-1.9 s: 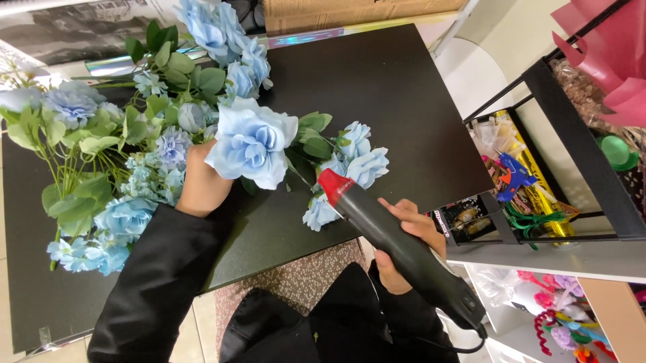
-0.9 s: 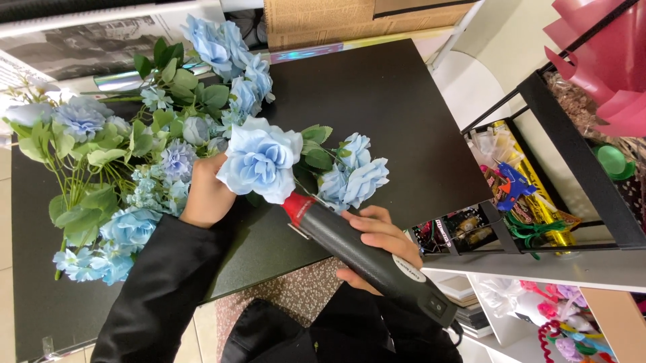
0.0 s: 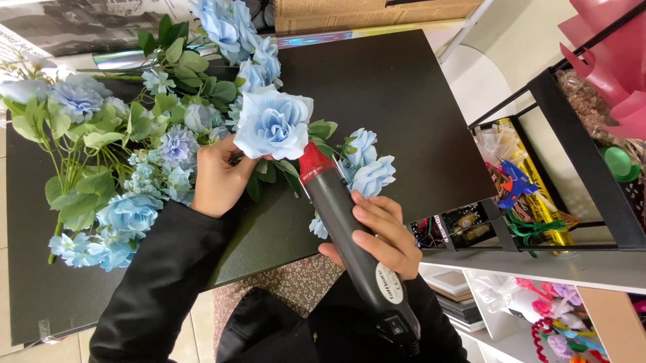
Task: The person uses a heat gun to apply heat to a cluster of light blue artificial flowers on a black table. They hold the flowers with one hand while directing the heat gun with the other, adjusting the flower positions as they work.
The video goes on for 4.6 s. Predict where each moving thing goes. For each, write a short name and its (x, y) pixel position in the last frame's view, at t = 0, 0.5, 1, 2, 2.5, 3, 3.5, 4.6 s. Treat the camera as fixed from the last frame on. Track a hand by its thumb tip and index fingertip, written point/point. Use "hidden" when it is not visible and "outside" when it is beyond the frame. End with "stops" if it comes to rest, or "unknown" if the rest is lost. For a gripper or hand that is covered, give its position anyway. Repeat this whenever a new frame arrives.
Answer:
black heat gun with red nozzle: (355, 245) (361, 239) (382, 246) (450, 282) (406, 296) (423, 289) (420, 273) (486, 274)
light blue artificial rose bunch with leaves: (308, 156) (308, 159) (307, 161) (316, 180) (316, 174) (319, 165) (317, 165) (316, 176)
left hand: (260, 142)/(265, 151) (259, 143)/(267, 146) (256, 148)/(262, 150) (287, 230)/(290, 212) (277, 198)/(278, 189) (280, 168)/(284, 161) (278, 164)/(285, 157) (267, 254)/(261, 245)
right hand: (319, 250)/(355, 236) (324, 251)/(366, 231) (349, 252)/(380, 232) (428, 292)/(461, 270) (372, 306)/(398, 276) (395, 304)/(427, 274) (403, 280)/(425, 251) (488, 276)/(490, 257)

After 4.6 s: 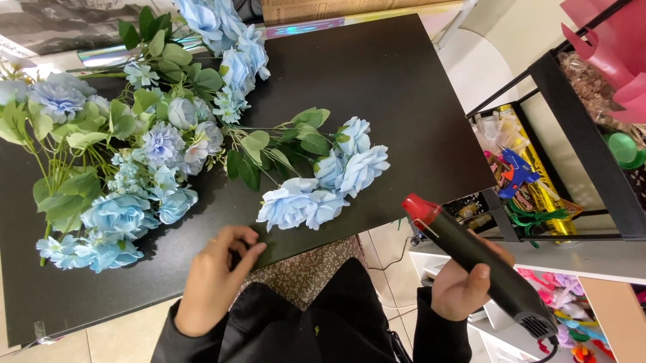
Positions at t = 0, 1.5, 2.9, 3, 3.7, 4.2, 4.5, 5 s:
black heat gun with red nozzle: (482, 266) (415, 270) (480, 261) (472, 262) (401, 283) (392, 281) (396, 285) (447, 280)
left hand: (260, 249)/(253, 241) (266, 172)/(263, 160) (254, 220)/(253, 210) (260, 228)/(258, 214) (275, 226)/(267, 220) (255, 210)/(256, 204) (251, 204)/(252, 198) (256, 162)/(264, 152)
right hand: (484, 268)/(487, 249) (393, 277)/(418, 245) (485, 267)/(491, 246) (476, 266)/(480, 244) (381, 296)/(396, 259) (367, 295)/(387, 258) (370, 299)/(392, 260) (431, 289)/(457, 262)

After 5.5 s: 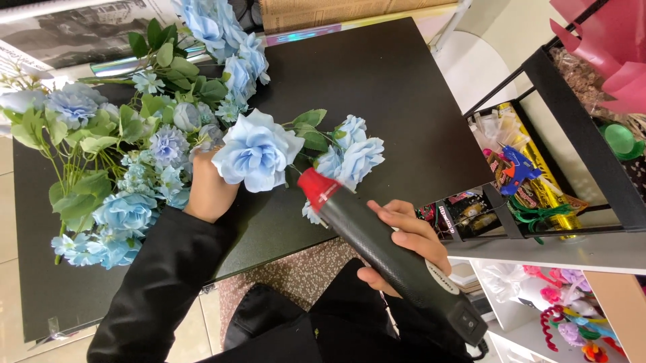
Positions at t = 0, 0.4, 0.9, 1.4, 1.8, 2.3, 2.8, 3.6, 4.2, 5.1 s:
black heat gun with red nozzle: (392, 254) (387, 250) (387, 254) (397, 262) (404, 273) (420, 278) (409, 281) (416, 285) (414, 291) (445, 280)
left hand: (244, 158)/(241, 165) (235, 161)/(229, 176) (253, 160)/(257, 150) (255, 161)/(259, 155) (269, 165)/(272, 156) (251, 209)/(252, 200) (261, 219)/(258, 215) (244, 212)/(234, 206) (263, 219)/(262, 215) (243, 185)/(265, 161)
right hand: (364, 276)/(394, 236) (358, 267)/(386, 232) (361, 273)/(387, 234) (366, 273)/(393, 242) (382, 290)/(408, 253) (396, 292)/(422, 256) (383, 297)/(407, 259) (390, 298)/(412, 262) (386, 308)/(409, 269) (423, 291)/(447, 260)

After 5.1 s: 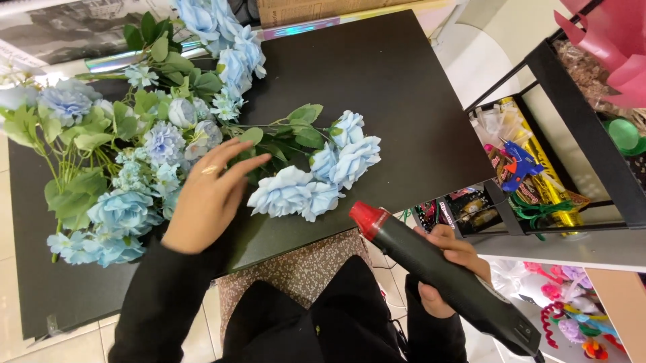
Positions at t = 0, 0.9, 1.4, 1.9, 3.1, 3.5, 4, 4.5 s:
black heat gun with red nozzle: (446, 276) (428, 283) (411, 279) (409, 283) (469, 293) (464, 290) (450, 282) (451, 280)
light blue artificial rose bunch with leaves: (303, 164) (297, 163) (297, 163) (297, 160) (302, 164) (304, 166) (289, 158) (294, 159)
left hand: (242, 180)/(264, 155) (254, 173)/(254, 150) (264, 178)/(261, 153) (249, 168)/(253, 167) (266, 182)/(269, 174) (277, 197)/(275, 184) (255, 162)/(246, 167) (283, 178)/(275, 152)
right hand: (423, 287)/(449, 256) (401, 297)/(427, 261) (384, 296)/(410, 257) (381, 301)/(406, 261) (483, 312)/(480, 274) (475, 307)/(470, 270) (459, 302)/(457, 262) (458, 296)/(457, 258)

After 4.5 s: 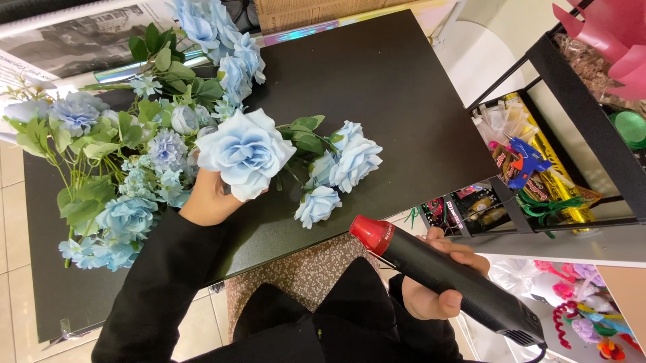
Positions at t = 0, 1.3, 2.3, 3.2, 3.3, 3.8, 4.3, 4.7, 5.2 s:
black heat gun with red nozzle: (449, 280) (421, 297) (492, 291) (423, 306) (431, 302) (460, 295) (486, 280) (466, 277) (433, 282)
light blue artificial rose bunch with leaves: (291, 163) (300, 177) (300, 176) (298, 174) (301, 171) (304, 169) (309, 143) (300, 158) (301, 169)
left hand: (280, 183)/(271, 157) (263, 229)/(262, 220) (261, 247)/(273, 243) (287, 226)/(286, 221) (292, 219)/(294, 214) (291, 188)/(288, 185) (299, 163)/(303, 158) (297, 185)/(291, 178) (296, 220)/(289, 216)
right hand: (455, 296)/(455, 258) (411, 308)/(418, 272) (499, 300)/(505, 269) (405, 314)/(416, 281) (416, 309)/(425, 277) (448, 300)/(458, 271) (485, 285)/(493, 257) (457, 280)/(470, 254) (419, 290)/(429, 256)

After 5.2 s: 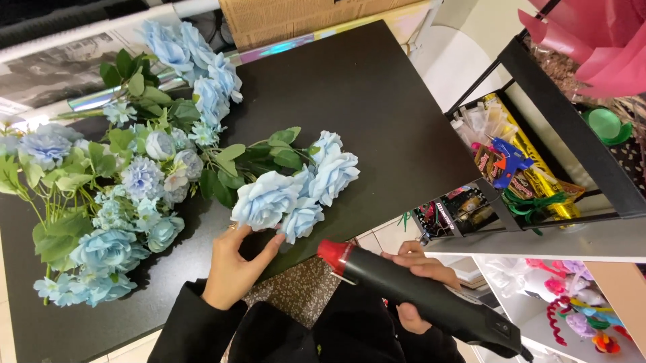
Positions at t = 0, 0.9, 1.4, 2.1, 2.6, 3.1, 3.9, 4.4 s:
black heat gun with red nozzle: (419, 295) (393, 304) (396, 307) (428, 302) (429, 288) (415, 276) (418, 277) (428, 280)
light blue artificial rose bunch with leaves: (283, 186) (282, 182) (281, 184) (281, 184) (290, 152) (289, 138) stops
left hand: (280, 239)/(273, 235) (260, 220)/(266, 205) (259, 223)/(263, 212) (275, 242)/(272, 235) (285, 191)/(282, 184) (278, 168)/(279, 166) (268, 176)/(286, 183) (293, 188)/(286, 178)
right hand: (406, 305)/(414, 269) (372, 318)/(388, 280) (374, 320)/(390, 281) (418, 308)/(426, 276) (415, 292)/(428, 262) (392, 275)/(414, 251) (394, 276)/(416, 251) (406, 277)/(427, 253)

